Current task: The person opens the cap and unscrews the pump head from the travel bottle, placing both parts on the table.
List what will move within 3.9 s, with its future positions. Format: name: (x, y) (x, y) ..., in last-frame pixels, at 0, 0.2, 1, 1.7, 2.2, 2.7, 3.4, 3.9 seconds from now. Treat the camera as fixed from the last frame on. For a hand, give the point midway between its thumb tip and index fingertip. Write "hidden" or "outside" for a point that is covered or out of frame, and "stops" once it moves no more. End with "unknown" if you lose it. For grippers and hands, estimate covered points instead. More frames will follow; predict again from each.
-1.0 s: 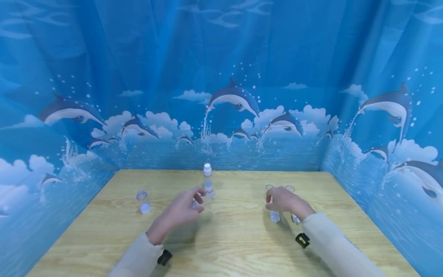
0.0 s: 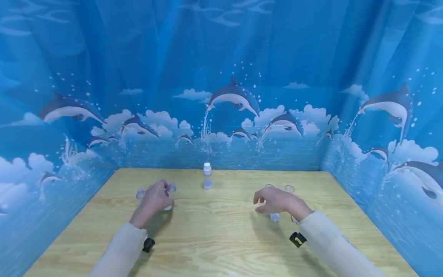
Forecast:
clear travel bottle body: (207, 181) (207, 181) (207, 181) (207, 181) (207, 181) (207, 180) (208, 182) (214, 197)
white pump head: (207, 168) (207, 168) (207, 168) (207, 168) (207, 168) (207, 168) (214, 173) (225, 190)
clear plastic cap: (207, 166) (207, 166) (207, 166) (207, 166) (207, 166) (207, 166) (216, 170) (229, 188)
left hand: (166, 197) (165, 197) (164, 198) (175, 180) (198, 180) (208, 182) (212, 187) (216, 203)

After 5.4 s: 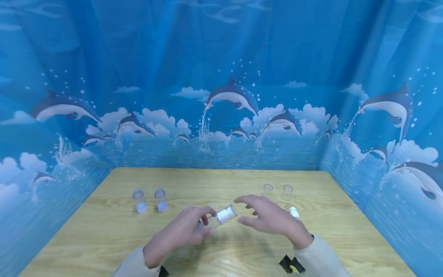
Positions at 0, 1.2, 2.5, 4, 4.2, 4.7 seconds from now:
clear plastic cap: (228, 213) (233, 212) (240, 207) (248, 191) (249, 189) (246, 189)
left hand: (214, 228) (220, 220) (209, 217) stops
right hand: (235, 210) (227, 216) (238, 207) (245, 198) (246, 193) (245, 189)

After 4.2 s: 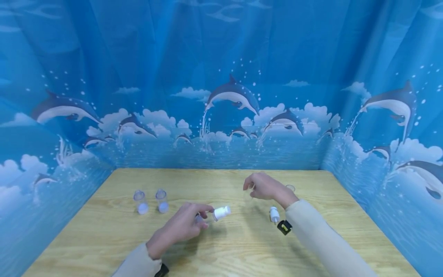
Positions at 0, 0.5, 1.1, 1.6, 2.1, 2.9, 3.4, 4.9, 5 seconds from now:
right hand: (247, 194) (246, 190) (248, 189) (248, 191) (245, 191) (245, 191) (245, 192) (221, 209) (220, 213)

